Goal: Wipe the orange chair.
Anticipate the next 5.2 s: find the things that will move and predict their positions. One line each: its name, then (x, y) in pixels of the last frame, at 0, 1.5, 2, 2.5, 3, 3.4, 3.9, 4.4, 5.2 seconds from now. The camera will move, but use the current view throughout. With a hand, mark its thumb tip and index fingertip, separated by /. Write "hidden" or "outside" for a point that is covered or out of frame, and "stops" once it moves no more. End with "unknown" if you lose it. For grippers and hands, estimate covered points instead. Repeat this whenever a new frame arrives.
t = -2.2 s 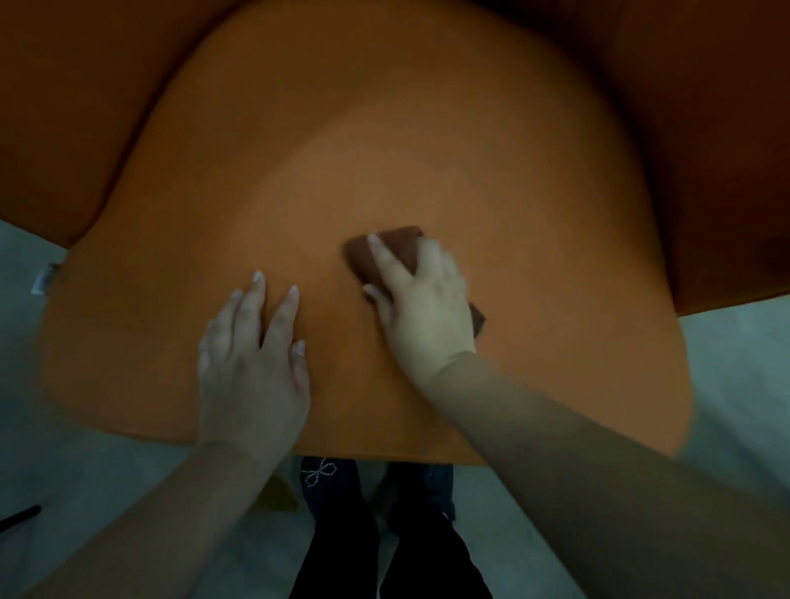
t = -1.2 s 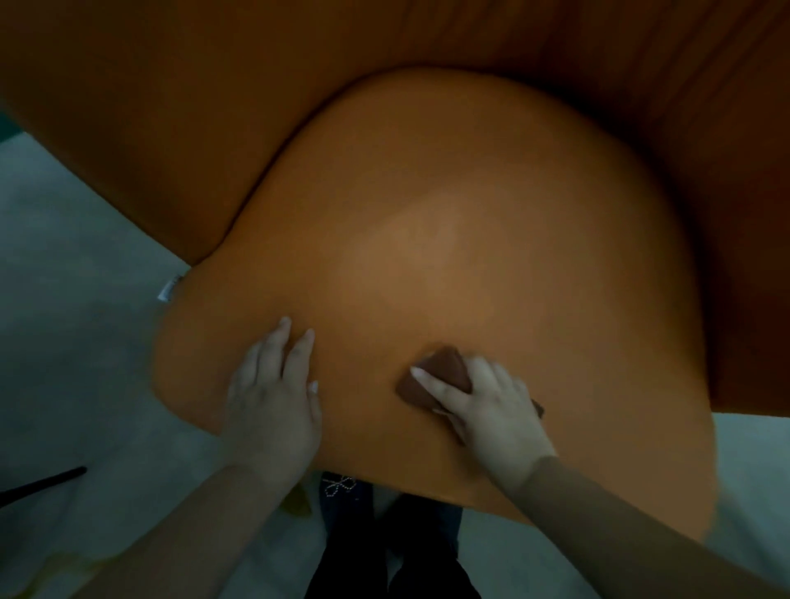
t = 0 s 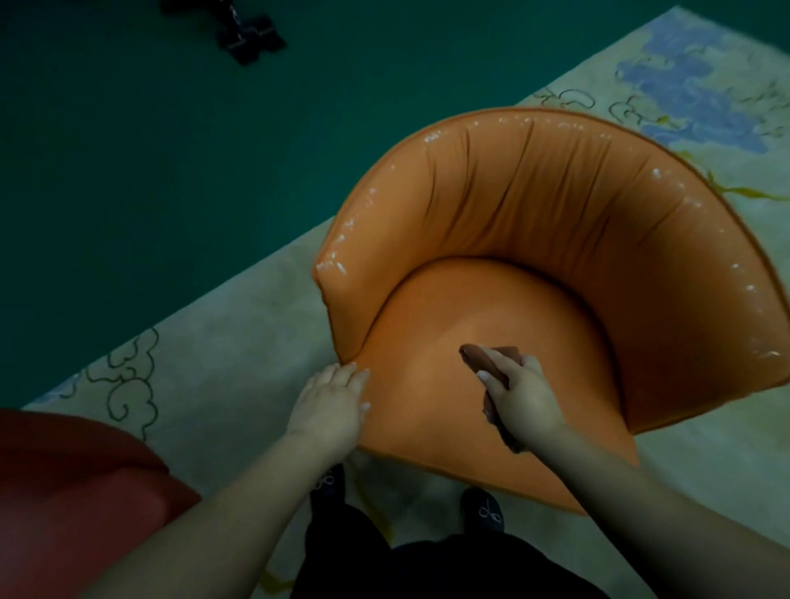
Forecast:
brown folded cloth: (496, 377) (398, 283) (349, 281) (333, 275) (348, 262) (352, 260) (343, 279) (313, 293) (309, 296)
left hand: (369, 393)/(366, 358) (338, 213)/(350, 176) (350, 218)/(369, 174) (349, 218)/(372, 167) (354, 227)/(375, 172) (354, 226)/(376, 170) (364, 208)/(389, 156) (359, 211)/(378, 166) (321, 260)/(327, 258)
right hand: (484, 370)/(484, 343) (396, 269)/(411, 258) (355, 269)/(378, 267) (339, 266)/(361, 268) (347, 250)/(367, 261) (349, 250)/(369, 260) (346, 270)/(366, 278) (316, 288)/(337, 295) (315, 292)/(336, 300)

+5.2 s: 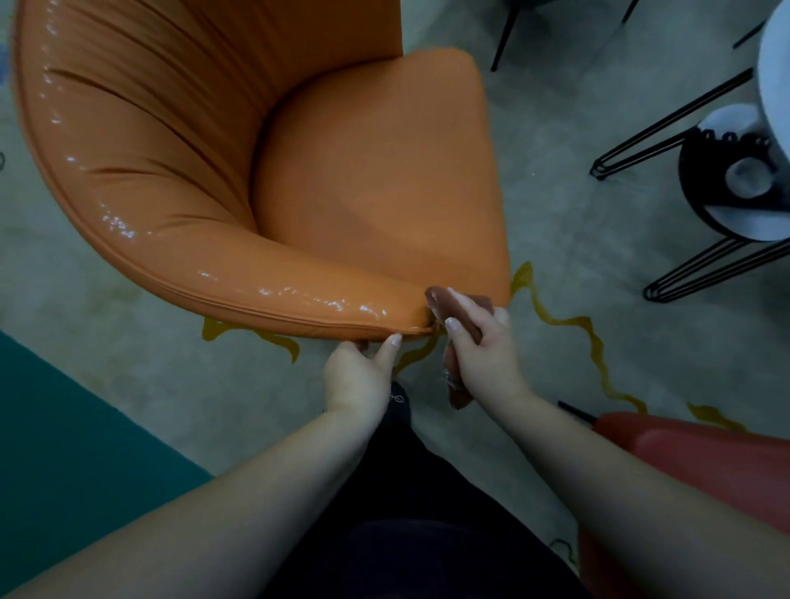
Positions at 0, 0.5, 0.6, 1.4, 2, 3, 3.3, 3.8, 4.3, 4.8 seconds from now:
brown folded cloth: (458, 324) (449, 321) (447, 320) (431, 315) (464, 320) (339, 287) (349, 289) (299, 280) (233, 262) (155, 230)

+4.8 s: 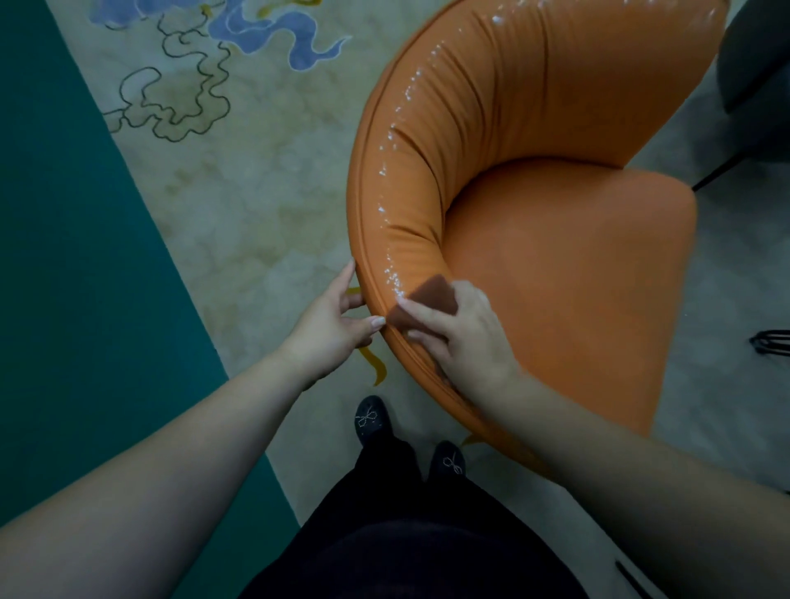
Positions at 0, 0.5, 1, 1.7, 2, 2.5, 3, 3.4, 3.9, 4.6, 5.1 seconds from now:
brown folded cloth: (427, 303) (393, 246) (382, 204) (406, 244) (401, 224) (391, 190) (400, 143) (427, 90) (449, 45) (449, 54) (468, 33)
left hand: (383, 319)/(352, 253) (378, 323)/(351, 247) (380, 305)/(348, 218) (377, 266)/(344, 211) (371, 266)/(345, 215) (357, 216)/(341, 183) (355, 135)/(361, 122) (365, 123)/(368, 103) (383, 77)/(380, 61) stops
right hand: (409, 328)/(397, 293) (378, 271)/(367, 236) (371, 228)/(358, 196) (401, 271)/(380, 244) unknown

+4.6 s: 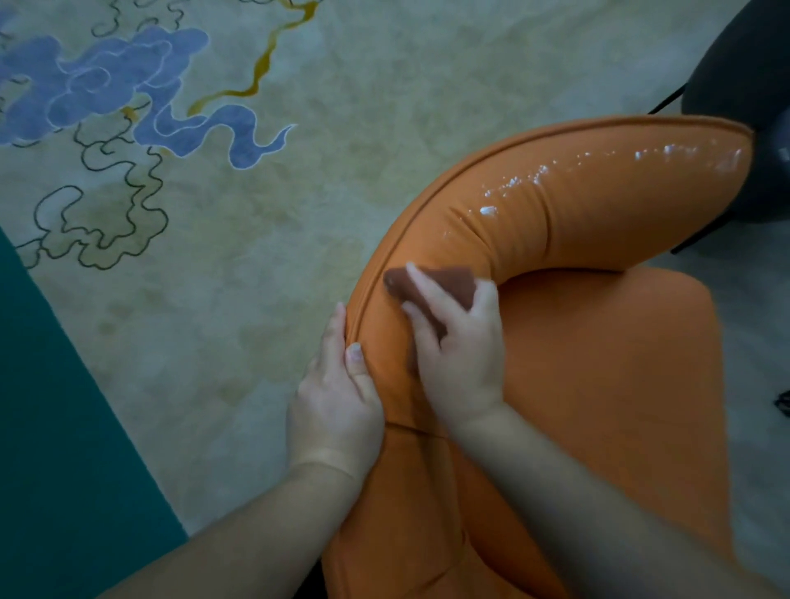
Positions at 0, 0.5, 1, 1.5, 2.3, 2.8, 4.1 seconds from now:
brown folded cloth: (437, 293) (456, 249) (495, 207) (502, 203) (493, 312) (501, 308) (539, 167)
left hand: (356, 345)/(342, 298) (357, 348)/(341, 298) (355, 343)/(341, 297) (361, 361)/(340, 304) (354, 345)/(338, 301) (378, 275)/(371, 241) (485, 150)/(491, 141)
right hand: (406, 302)/(409, 262) (430, 259)/(434, 220) (470, 210)/(480, 176) (472, 205)/(481, 179) (467, 309)/(475, 275) (488, 292)/(502, 264) (512, 152)/(540, 133)

